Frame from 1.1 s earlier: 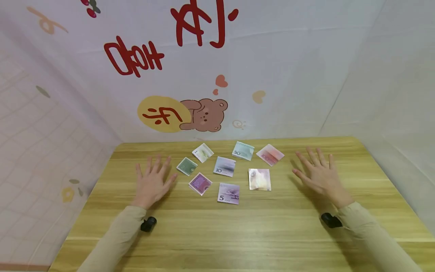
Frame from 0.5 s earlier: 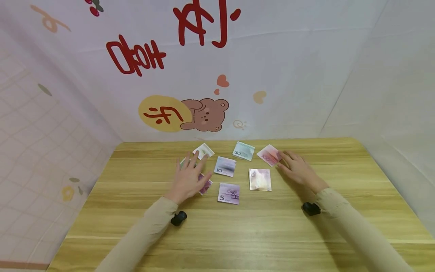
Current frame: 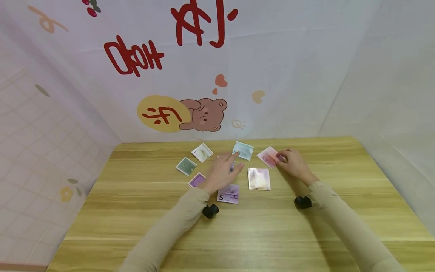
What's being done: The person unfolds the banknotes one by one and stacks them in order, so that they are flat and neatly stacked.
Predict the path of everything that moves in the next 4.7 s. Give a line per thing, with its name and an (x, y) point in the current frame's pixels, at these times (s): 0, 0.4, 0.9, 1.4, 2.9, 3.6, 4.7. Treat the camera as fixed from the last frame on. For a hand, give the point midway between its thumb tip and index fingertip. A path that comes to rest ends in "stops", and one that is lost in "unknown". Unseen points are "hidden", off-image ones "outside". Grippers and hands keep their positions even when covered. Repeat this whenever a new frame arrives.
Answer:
pink 100 banknote: (269, 157) (270, 158) (273, 160) (274, 162) (281, 154) (272, 155) (252, 181)
left hand: (241, 159) (261, 155) (270, 156) (271, 159) (266, 156) (250, 155) (229, 177)
right hand: (278, 160) (279, 160) (280, 161) (279, 163) (304, 151) (297, 153) (276, 181)

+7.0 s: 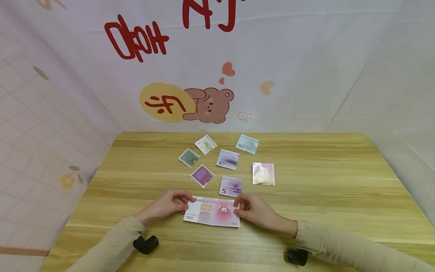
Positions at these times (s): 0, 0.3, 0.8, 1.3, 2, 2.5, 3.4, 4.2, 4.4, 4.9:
pink 100 banknote: (212, 212) (207, 210) (204, 209) (201, 210) (207, 217) stops
left hand: (191, 207) (186, 205) (183, 203) (179, 203) (192, 191) (210, 181) (231, 163) (238, 150) (238, 148) (237, 146)
right hand: (235, 212) (231, 210) (227, 207) (224, 208) (237, 190) (249, 177) (257, 155) stops

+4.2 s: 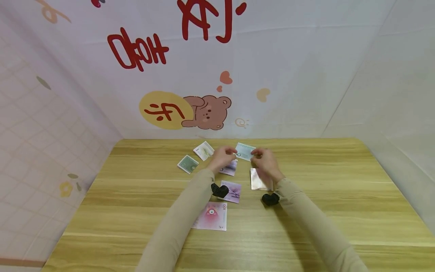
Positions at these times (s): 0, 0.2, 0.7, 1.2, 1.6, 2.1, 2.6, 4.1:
left hand: (236, 155) (236, 153) (235, 151) (236, 151) (235, 151) (240, 150) (242, 154) (227, 157)
right hand: (253, 158) (253, 158) (253, 158) (253, 158) (252, 159) (245, 156) (251, 151) (264, 155)

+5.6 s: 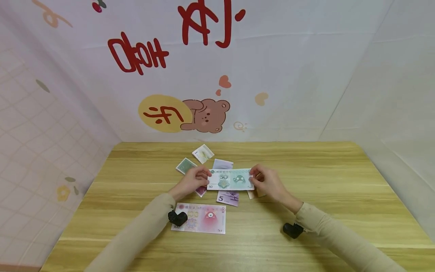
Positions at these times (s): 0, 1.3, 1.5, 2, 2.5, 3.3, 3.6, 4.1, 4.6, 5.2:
teal 50 banknote: (231, 179) (212, 194) (211, 197) (205, 207) (202, 215) (202, 215) (202, 216) (205, 217) (206, 217) (211, 219)
left hand: (210, 180) (190, 192) (189, 195) (182, 205) (177, 214) (176, 214) (177, 214) (179, 214) (180, 214) (184, 204)
right hand: (251, 179) (235, 196) (234, 200) (227, 208) (222, 216) (222, 219) (223, 220) (223, 220) (223, 220) (223, 217)

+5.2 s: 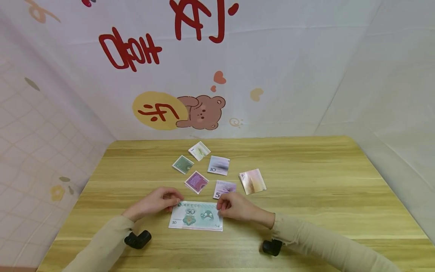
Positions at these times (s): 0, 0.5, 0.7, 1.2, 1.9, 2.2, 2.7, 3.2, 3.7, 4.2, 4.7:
tan 20 banknote: (252, 181) (252, 181) (252, 181) (252, 181) (251, 182) (251, 181) (251, 181) (251, 183) (253, 184) (246, 184) (239, 177)
left hand: (181, 201) (194, 193) (200, 190) (212, 184) (236, 178) (243, 176) (247, 175) (247, 177) (248, 180) (243, 180) (240, 175)
right hand: (220, 213) (233, 204) (239, 201) (252, 192) (262, 185) (261, 184) (261, 183) (261, 183) (259, 183) (250, 183) (244, 177)

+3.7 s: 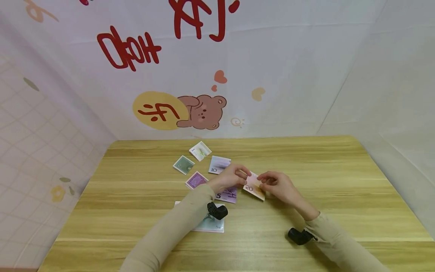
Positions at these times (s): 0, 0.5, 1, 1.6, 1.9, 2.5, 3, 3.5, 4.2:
tan 20 banknote: (254, 186) (248, 185) (241, 179) (241, 189) (240, 185) (234, 185) (222, 193) (210, 202) (196, 212)
left hand: (250, 181) (245, 181) (241, 175) (242, 179) (236, 178) (216, 183) (203, 190) (190, 197) (176, 207)
right hand: (260, 184) (252, 184) (245, 178) (245, 181) (246, 179) (252, 176) (243, 192) (233, 203) (220, 214)

